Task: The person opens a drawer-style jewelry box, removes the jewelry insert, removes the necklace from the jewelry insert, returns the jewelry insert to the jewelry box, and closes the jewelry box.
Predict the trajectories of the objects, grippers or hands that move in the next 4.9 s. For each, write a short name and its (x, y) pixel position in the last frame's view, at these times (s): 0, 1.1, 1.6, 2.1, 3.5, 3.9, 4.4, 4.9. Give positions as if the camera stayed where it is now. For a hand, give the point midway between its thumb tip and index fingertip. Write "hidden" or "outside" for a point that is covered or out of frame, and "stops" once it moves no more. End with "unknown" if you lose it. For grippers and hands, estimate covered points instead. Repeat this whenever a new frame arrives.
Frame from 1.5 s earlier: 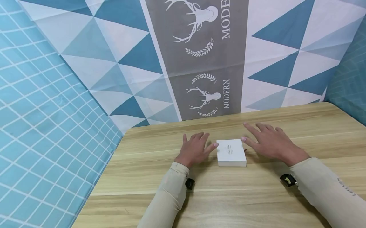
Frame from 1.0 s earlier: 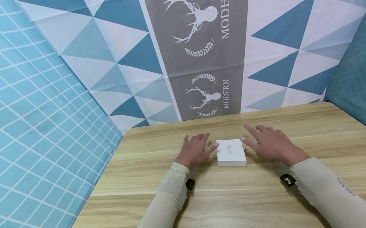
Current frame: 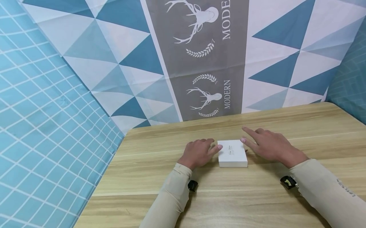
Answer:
left hand: (215, 144) (216, 147) (218, 147) (220, 147) (221, 149) stops
right hand: (241, 134) (241, 141) (241, 143) (241, 143) (240, 145) (241, 144) (242, 145) (243, 147)

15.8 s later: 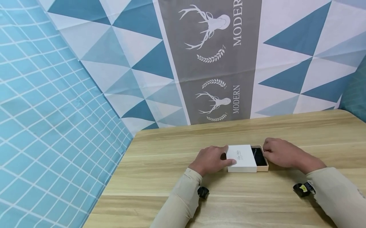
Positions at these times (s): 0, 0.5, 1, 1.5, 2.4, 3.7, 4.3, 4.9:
right hand: (262, 156) (263, 156) (263, 155) (263, 154) (265, 154) (267, 154) stops

